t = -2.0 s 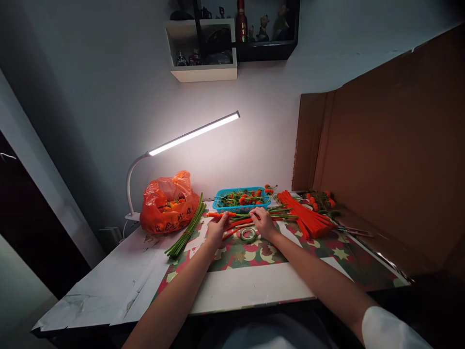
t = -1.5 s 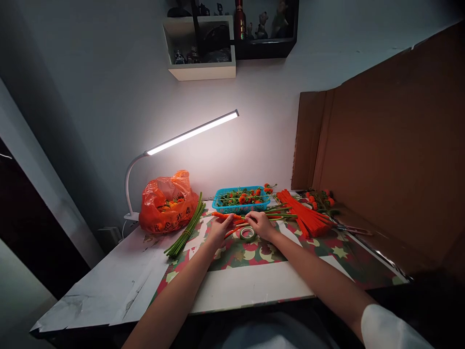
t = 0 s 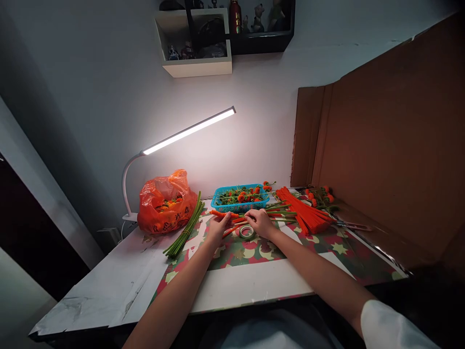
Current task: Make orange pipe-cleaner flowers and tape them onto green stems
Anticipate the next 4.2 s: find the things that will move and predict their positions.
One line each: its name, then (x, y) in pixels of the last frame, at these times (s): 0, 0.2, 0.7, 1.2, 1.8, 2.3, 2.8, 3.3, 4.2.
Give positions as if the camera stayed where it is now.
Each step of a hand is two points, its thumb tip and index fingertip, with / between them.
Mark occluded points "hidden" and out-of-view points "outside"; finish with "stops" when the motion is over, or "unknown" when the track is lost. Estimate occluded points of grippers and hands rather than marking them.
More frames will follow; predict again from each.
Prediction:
left hand: (232, 212)/(232, 216) (236, 214)/(236, 217) (233, 212)/(234, 216) (226, 209)/(227, 214) (225, 208)/(228, 216) (231, 211)/(233, 219) (237, 215)/(238, 221) (230, 211)/(233, 217) (214, 211)/(210, 207)
right hand: (246, 216)/(244, 220) (244, 218)/(243, 222) (244, 219)/(243, 224) (247, 217)/(246, 222) (245, 219)/(245, 224) (242, 222)/(238, 222) (242, 223)/(239, 227) (244, 220)/(244, 227) (255, 207)/(251, 208)

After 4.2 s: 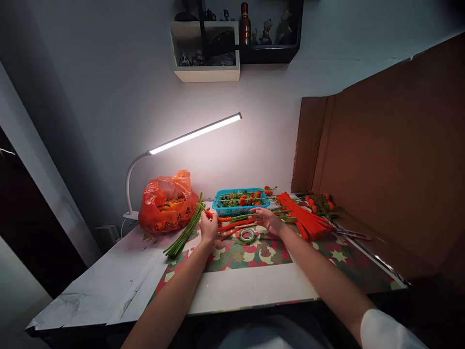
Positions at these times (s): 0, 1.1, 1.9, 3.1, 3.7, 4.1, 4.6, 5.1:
green stem with orange pipe-cleaner flower: (227, 218) (242, 220) stops
left hand: (215, 213)/(211, 209) (240, 225)/(244, 224) (235, 222)/(238, 221) (234, 217)/(234, 215) (238, 222)/(241, 221) (237, 220)/(236, 217) (235, 221)/(238, 219) (234, 222)/(238, 220)
right hand: (256, 210)/(252, 211) (253, 217)/(244, 215) (254, 217)/(246, 217) (248, 218)/(248, 216) (250, 217)/(244, 219) (249, 216)/(250, 214) (250, 217)/(248, 217) (248, 219)/(246, 218)

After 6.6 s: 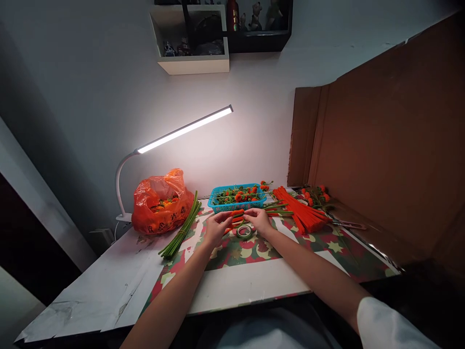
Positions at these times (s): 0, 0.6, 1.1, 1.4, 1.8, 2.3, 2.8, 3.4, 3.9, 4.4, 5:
green stem with orange pipe-cleaner flower: (238, 213) (237, 212) (233, 214) (231, 216) (226, 218) (229, 222) (233, 216) (237, 212) (233, 235) (235, 236) (237, 234)
left hand: (233, 217)/(233, 214) (230, 213)/(229, 215) (226, 212)/(225, 215) (223, 210)/(223, 214) (217, 209)/(216, 211) (218, 209)/(217, 210) (228, 212)/(221, 223) (224, 210)/(228, 222) (238, 224)/(238, 232) (240, 228)/(235, 236) (242, 230)/(236, 240)
right hand: (241, 215)/(244, 214) (241, 215)/(244, 213) (243, 218)/(246, 225) (240, 219)/(250, 226) (240, 221)/(250, 228) (241, 219)/(252, 225) (246, 209)/(251, 219) (255, 203)/(260, 211) (242, 216)/(246, 221) (243, 212)/(247, 217) (250, 207)/(256, 212)

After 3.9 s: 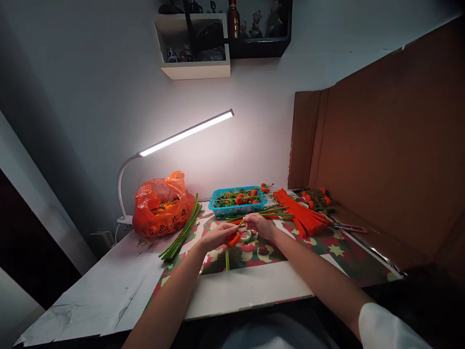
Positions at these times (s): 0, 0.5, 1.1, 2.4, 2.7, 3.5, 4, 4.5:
green stem with orange pipe-cleaner flower: (234, 238) (235, 239) (238, 237) (241, 232) (241, 232) (240, 233) (243, 231) (244, 232)
left hand: (239, 227)/(238, 235) (241, 230)/(236, 239) (243, 232)/(237, 243) (241, 226)/(240, 233) (242, 228)/(240, 233) (243, 227)/(243, 234) (245, 227)/(246, 236) (249, 230)/(249, 240)
right hand: (243, 219)/(247, 224) (244, 215)/(248, 219) (251, 209)/(256, 215) (239, 219)/(238, 223) (238, 221)/(236, 223) (237, 221)/(237, 224) (239, 215)/(239, 219) (243, 211)/(242, 214)

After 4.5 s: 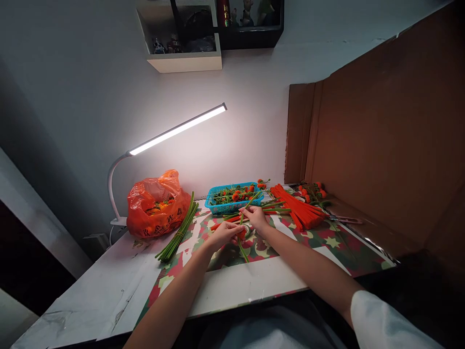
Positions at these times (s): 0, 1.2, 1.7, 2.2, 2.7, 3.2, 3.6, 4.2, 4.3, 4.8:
left hand: (246, 226)/(247, 236) (242, 223)/(241, 231) (238, 216)/(243, 224) (239, 221)/(245, 227) (239, 223)/(246, 228) (238, 225)/(248, 224) stops
right hand: (239, 207)/(239, 211) (235, 215)/(241, 218) (235, 216)/(240, 219) (234, 216)/(238, 219) (234, 216)/(239, 219) (235, 218)/(240, 220) stops

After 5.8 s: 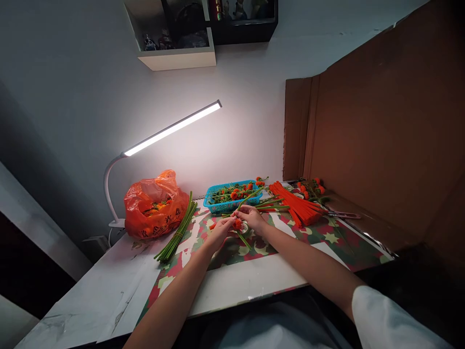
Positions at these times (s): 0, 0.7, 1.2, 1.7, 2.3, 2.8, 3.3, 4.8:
left hand: (238, 218)/(241, 224) (239, 219)/(245, 226) (241, 221)/(243, 232) (241, 224)/(243, 236) (242, 226)/(240, 230) (237, 217)/(236, 223) (238, 220)/(239, 222) (238, 217)/(240, 227)
right hand: (234, 212)/(235, 215) (234, 215)/(237, 218) (234, 214)/(239, 217) (233, 214)/(238, 216) (239, 203)/(241, 207) (239, 207)/(242, 208) (237, 212)/(240, 212) (236, 213)/(240, 214)

